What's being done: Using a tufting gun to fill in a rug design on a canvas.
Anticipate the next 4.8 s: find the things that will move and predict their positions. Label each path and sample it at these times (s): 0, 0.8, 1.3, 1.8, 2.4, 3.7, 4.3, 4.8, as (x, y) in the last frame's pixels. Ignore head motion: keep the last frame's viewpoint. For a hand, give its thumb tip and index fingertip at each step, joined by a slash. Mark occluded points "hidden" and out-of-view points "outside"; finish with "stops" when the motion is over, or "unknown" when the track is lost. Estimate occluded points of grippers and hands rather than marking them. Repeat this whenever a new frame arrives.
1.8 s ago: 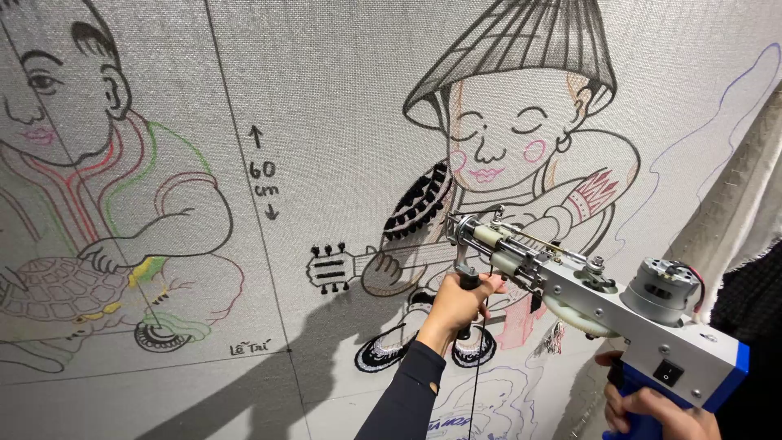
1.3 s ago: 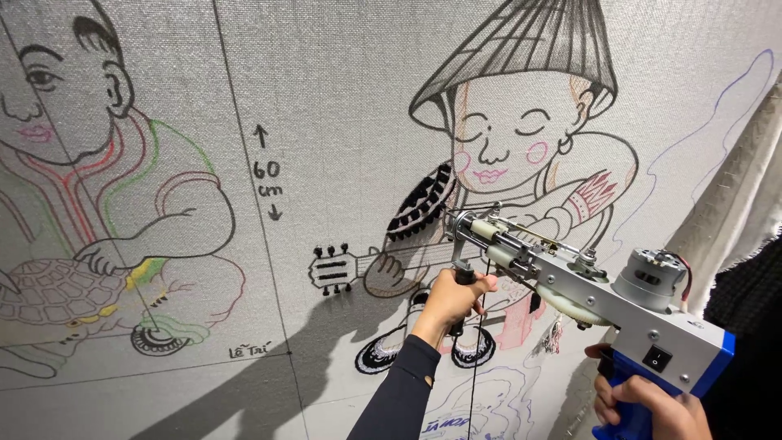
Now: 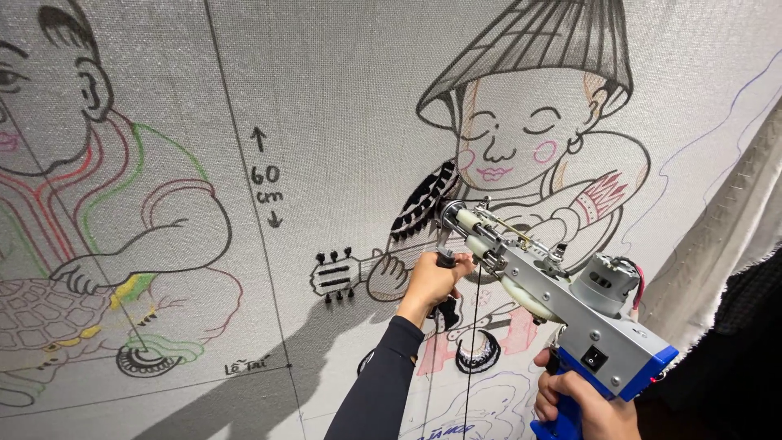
silver and blue tufting gun: (560, 303) (585, 314) (624, 317) (612, 311) (620, 306) (424, 361) (422, 360) (419, 372)
left hand: (473, 263)/(471, 263) (488, 273)/(487, 276) (513, 278)/(513, 278) (506, 281)/(507, 282) (513, 274)/(512, 277) (350, 366)/(352, 382) (352, 368)/(353, 386) (345, 375)/(349, 381)
right hand: (556, 380)/(544, 361) (594, 398)/(574, 358) (656, 371)/(592, 359) (671, 357)/(597, 350) (672, 355)/(599, 341) (436, 216)/(441, 213) (446, 226)/(446, 215) (437, 220)/(439, 211)

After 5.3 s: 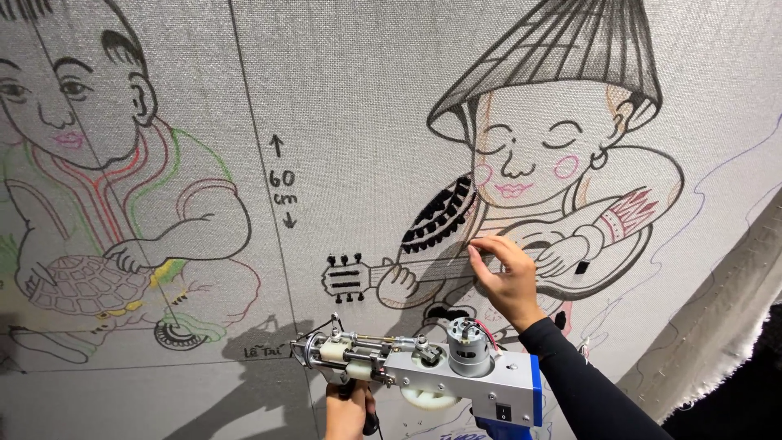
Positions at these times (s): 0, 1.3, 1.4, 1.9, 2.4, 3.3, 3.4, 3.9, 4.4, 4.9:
silver and blue tufting gun: (440, 379) (426, 372) (429, 370) (459, 324) (546, 323) (664, 291) (661, 288) (638, 287) (641, 280) (639, 275)
left hand: (366, 375)/(368, 383) (357, 389)/(360, 393) (358, 387)/(362, 393) (385, 346)/(395, 349) (451, 311)/(457, 319) (544, 275)/(541, 270) (543, 272)/(539, 272) (527, 271)/(530, 270) stops
right hand: (471, 252)/(474, 243) (438, 257)/(439, 223) (452, 255)/(457, 224) (562, 335)/(519, 337) (582, 374)/(560, 360) (674, 344)/(661, 332) (670, 341)/(664, 329) (657, 346)/(658, 329) (661, 349)/(660, 326) (661, 344)/(661, 323)

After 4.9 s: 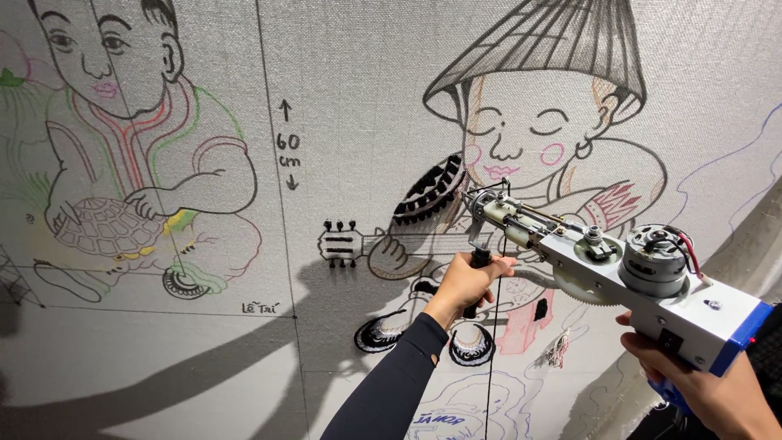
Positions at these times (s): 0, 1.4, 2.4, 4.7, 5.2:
silver and blue tufting gun: (611, 275) (572, 276) (552, 277) (604, 297) (598, 299)
left hand: (506, 259)/(513, 263) (499, 247)/(493, 265) (496, 250)/(493, 258) (515, 262)/(522, 265) (523, 268)/(525, 273)
right hand: (628, 342)/(631, 323) (579, 337)/(601, 328) (543, 339)/(568, 316) unknown

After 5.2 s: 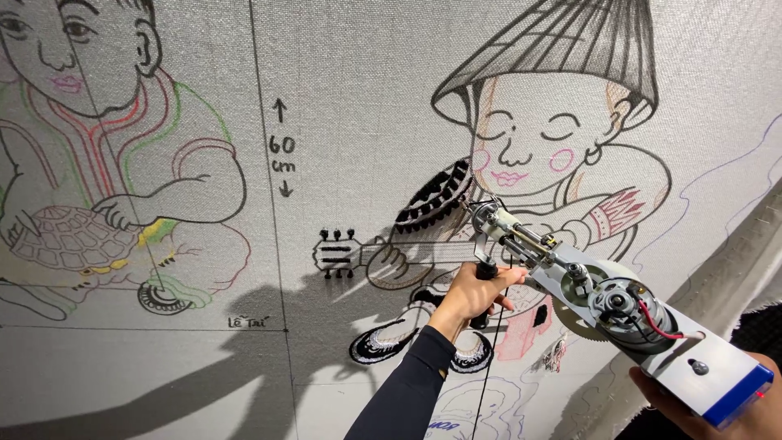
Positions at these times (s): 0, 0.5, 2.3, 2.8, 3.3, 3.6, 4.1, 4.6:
silver and blue tufting gun: (596, 303) (593, 298) (594, 284) (657, 286) (668, 292) (658, 294) stops
left hand: (520, 272)/(520, 276) (523, 268)/(525, 275) (507, 263)/(508, 253) (527, 272)/(537, 279) (530, 280)/(529, 285) (525, 277)/(523, 285) (525, 278)/(518, 286) (523, 279)/(514, 287)

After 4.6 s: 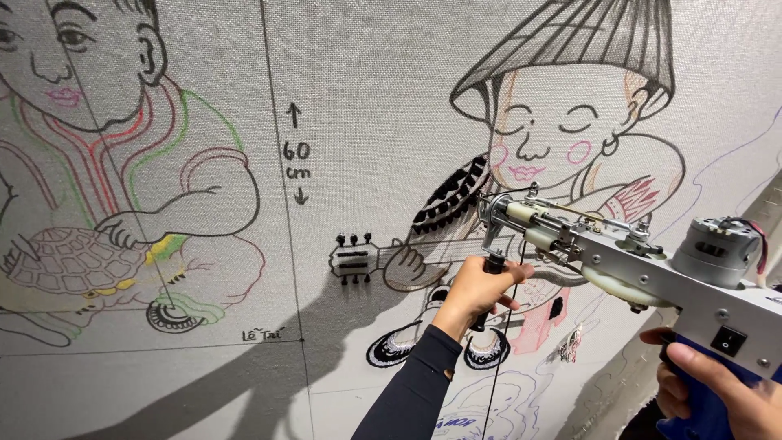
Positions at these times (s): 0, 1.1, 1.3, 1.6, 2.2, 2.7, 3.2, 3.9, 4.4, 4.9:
silver and blue tufting gun: (654, 281) (631, 298) (629, 295) (628, 297) (678, 341) (676, 341) (667, 325) (618, 307) (620, 300) (656, 318)
left hand: (530, 270)/(520, 278) (508, 258)/(500, 272) (509, 256)/(498, 272) (514, 256)/(501, 274) (548, 289)/(545, 279) (550, 297)/(551, 298) (547, 287)/(544, 287) (516, 267)/(514, 266) (517, 256)/(516, 255) (539, 273)/(540, 274)
right hand: (671, 348)/(660, 340) (615, 382)/(598, 366) (614, 381)/(597, 365) (614, 382)/(599, 365) outside/(650, 401) outside/(648, 400) (674, 419)/(639, 382) (610, 385)/(588, 359) (617, 377)/(600, 360) (693, 403)/(671, 361)

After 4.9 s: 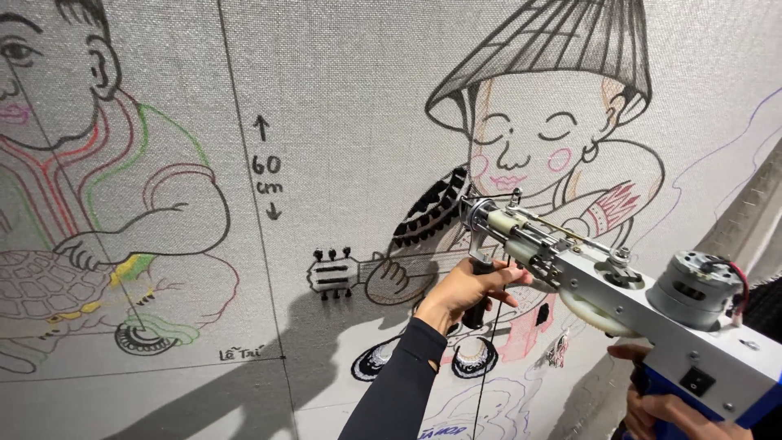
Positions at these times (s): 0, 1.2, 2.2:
silver and blue tufting gun: (629, 312) (606, 302) (579, 291)
left hand: (515, 271)/(518, 272) (507, 269)/(504, 274) (489, 253)/(496, 257)
right hand: (667, 392)/(647, 352) (623, 390)/(600, 349) (588, 370)/(581, 346)

